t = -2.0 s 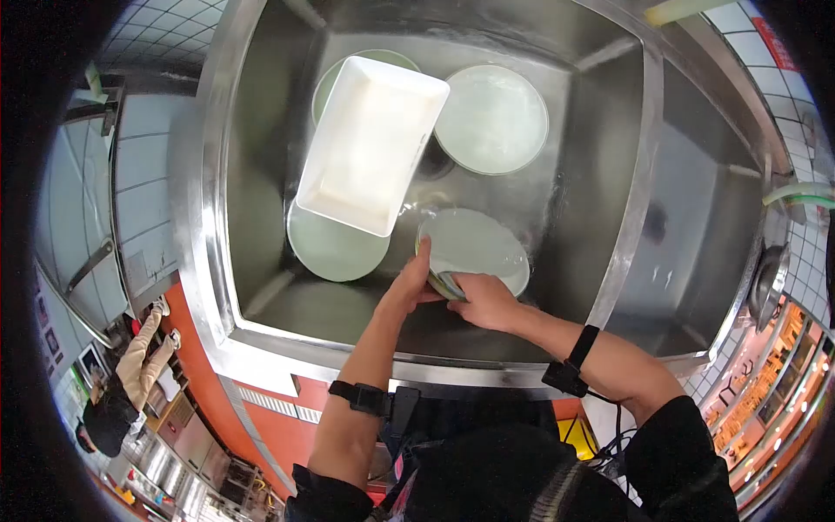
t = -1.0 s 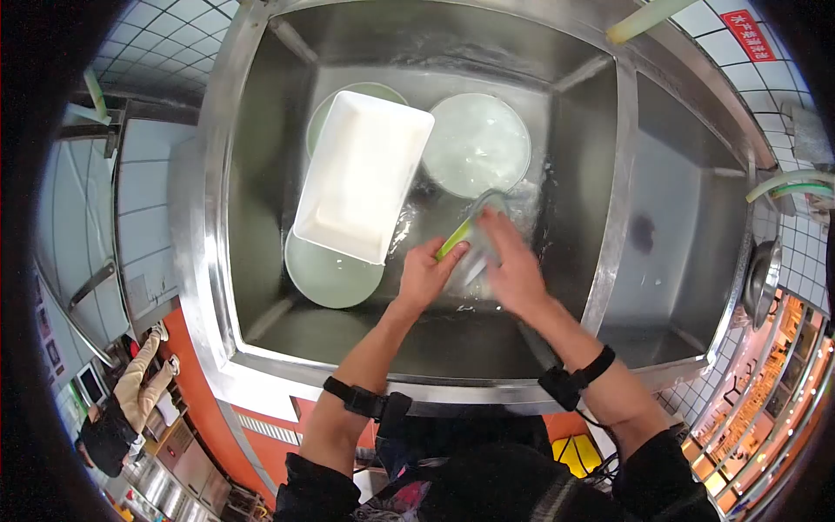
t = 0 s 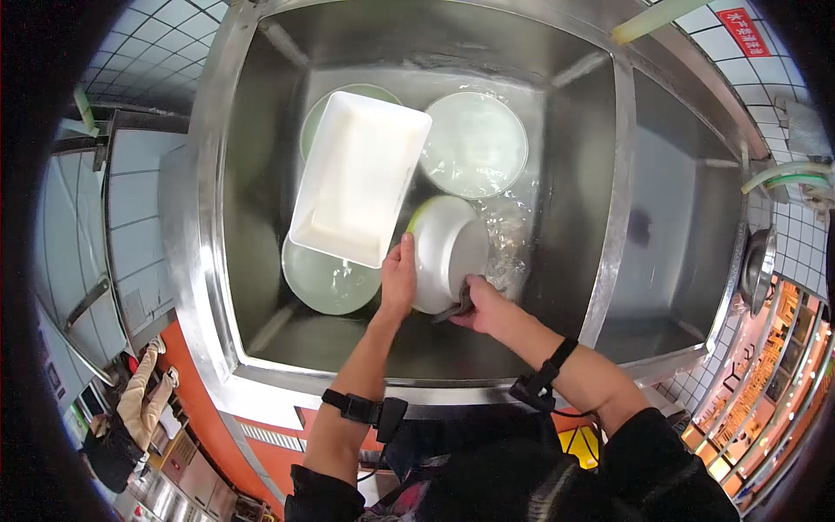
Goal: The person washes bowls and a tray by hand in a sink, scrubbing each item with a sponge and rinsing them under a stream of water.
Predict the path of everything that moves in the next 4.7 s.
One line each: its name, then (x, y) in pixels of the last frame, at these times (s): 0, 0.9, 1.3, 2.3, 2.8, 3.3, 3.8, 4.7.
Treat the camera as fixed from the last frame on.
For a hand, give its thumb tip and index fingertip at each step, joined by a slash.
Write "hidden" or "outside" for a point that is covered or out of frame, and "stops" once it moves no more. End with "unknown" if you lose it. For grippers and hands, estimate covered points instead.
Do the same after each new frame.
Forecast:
white bowl with green rim: (447, 253) (456, 259) (456, 258) (498, 289) (522, 329) (470, 329) (447, 336) (467, 337)
green and gray scrubbing sponge: (457, 307) (415, 245) (456, 266) (552, 282) (570, 277) (622, 242) hidden hidden
left hand: (403, 234)/(422, 247) (385, 230)/(435, 227) (441, 247)/(438, 244) (509, 310)/(492, 295) (530, 355)/(506, 325) (488, 373)/(459, 343) (467, 373)/(443, 348) (486, 375)/(457, 357)
right hand: (466, 271)/(454, 282) (436, 256)/(430, 238) (465, 283)/(461, 265) (562, 298)/(565, 288) (577, 291)/(582, 283) (655, 242)/(640, 217) unknown

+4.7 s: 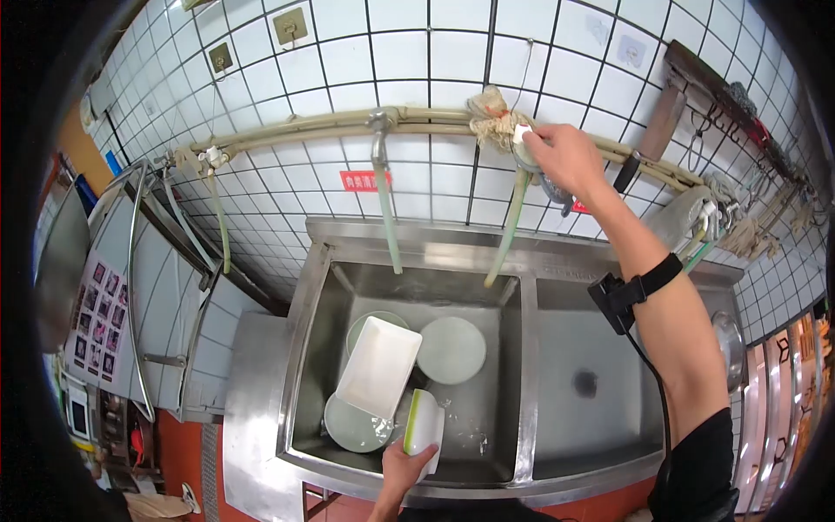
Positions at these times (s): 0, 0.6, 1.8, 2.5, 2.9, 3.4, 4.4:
white bowl with green rim: (424, 428) (432, 421) (452, 364) (472, 311) (476, 310) (473, 321) (461, 325)
green and gray scrubbing sponge: (545, 176) (542, 182) (544, 182) (498, 291) (503, 297) (505, 306) (510, 323)
left hand: (433, 446)/(421, 441) (444, 443)/(431, 438) (460, 357)/(451, 353) (482, 315)/(477, 309) (481, 317)/(475, 310) (476, 339)/(468, 329) (431, 345)/(430, 341)
right hand: (530, 134)/(534, 139) (531, 135)/(537, 147) (534, 138)/(538, 135) (507, 288)/(508, 282) (511, 297)/(508, 295) (487, 292)/(472, 299) (490, 338)/(502, 324)

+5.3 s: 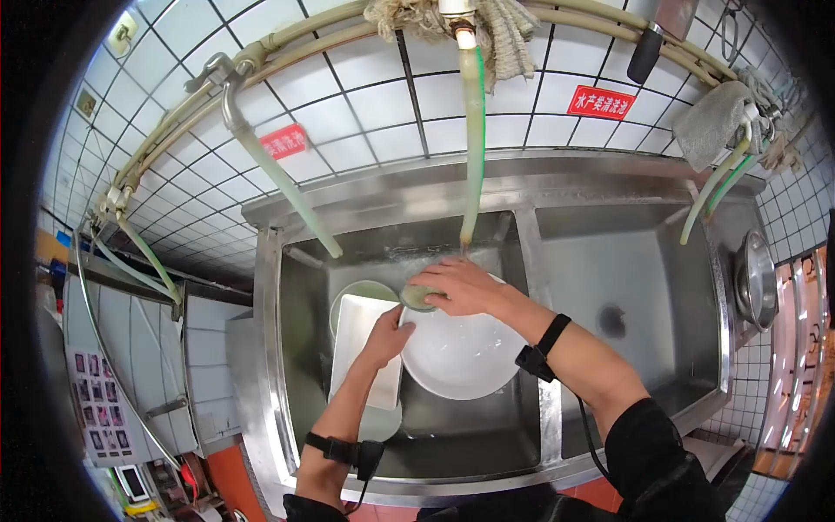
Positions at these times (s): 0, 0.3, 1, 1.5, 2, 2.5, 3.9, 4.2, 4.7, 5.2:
white bowl with green rim: (462, 342) (470, 341) (460, 296) (451, 321) (471, 339) (465, 321) (450, 313) (457, 312) (451, 311) (455, 302)
green and gray scrubbing sponge: (419, 296) (457, 279) (520, 284) (475, 265) (432, 288) (509, 279) (468, 294) (443, 350) (458, 332) hidden
left hand: (412, 326)/(415, 306) (424, 307)/(431, 289) (446, 338)/(440, 324) (407, 353)/(402, 317) (420, 336)/(428, 308) (417, 333)/(420, 308) (415, 328)/(409, 316) (415, 326)/(413, 323) (413, 315)/(409, 317) (439, 277)/(416, 288)
right hand: (433, 301)/(413, 281) (473, 290)/(461, 274) (512, 302)/(520, 284) (482, 281)/(477, 260) (458, 288)/(437, 280) (505, 295)/(500, 279) (484, 312)/(476, 291) (442, 371)/(438, 366) (452, 361)/(465, 337) (448, 343)/(456, 326)

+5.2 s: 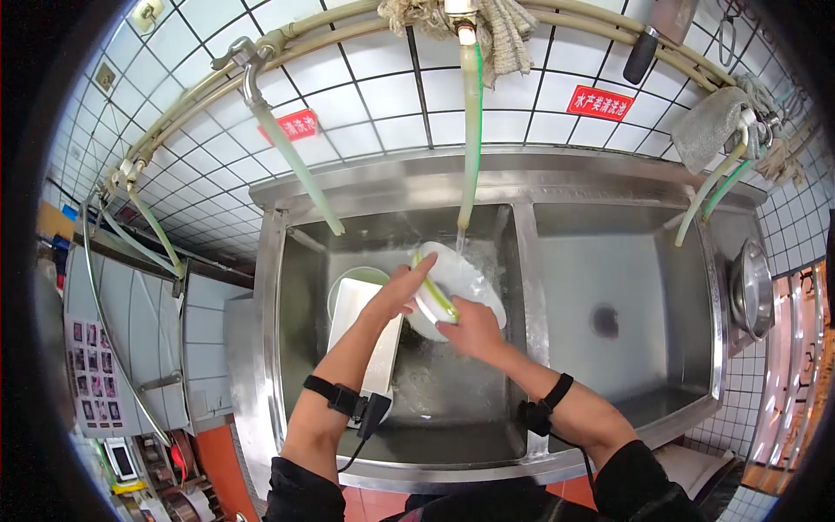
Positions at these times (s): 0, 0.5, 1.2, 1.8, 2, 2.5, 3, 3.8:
white bowl with green rim: (450, 287) (457, 277) (440, 296) (431, 287) (436, 298) (437, 295) (442, 274) (412, 319)
green and gray scrubbing sponge: hidden hidden (477, 341) (446, 262) (435, 235) (466, 272) (455, 251) (487, 292)
left hand: (435, 262)/(413, 273) (410, 306)/(437, 306) (412, 284)/(414, 281) (427, 285)/(417, 275) (438, 292)/(429, 281) (444, 296)/(436, 285) (454, 270)/(448, 255) (425, 338)/(414, 323)
right hand: (441, 326)/(449, 309) (476, 274)/(475, 262) (495, 297)/(478, 307) (467, 253)/(455, 259) (450, 248)/(446, 246) (468, 270)/(462, 272) (468, 271)/(465, 265) (500, 274)/(484, 275)

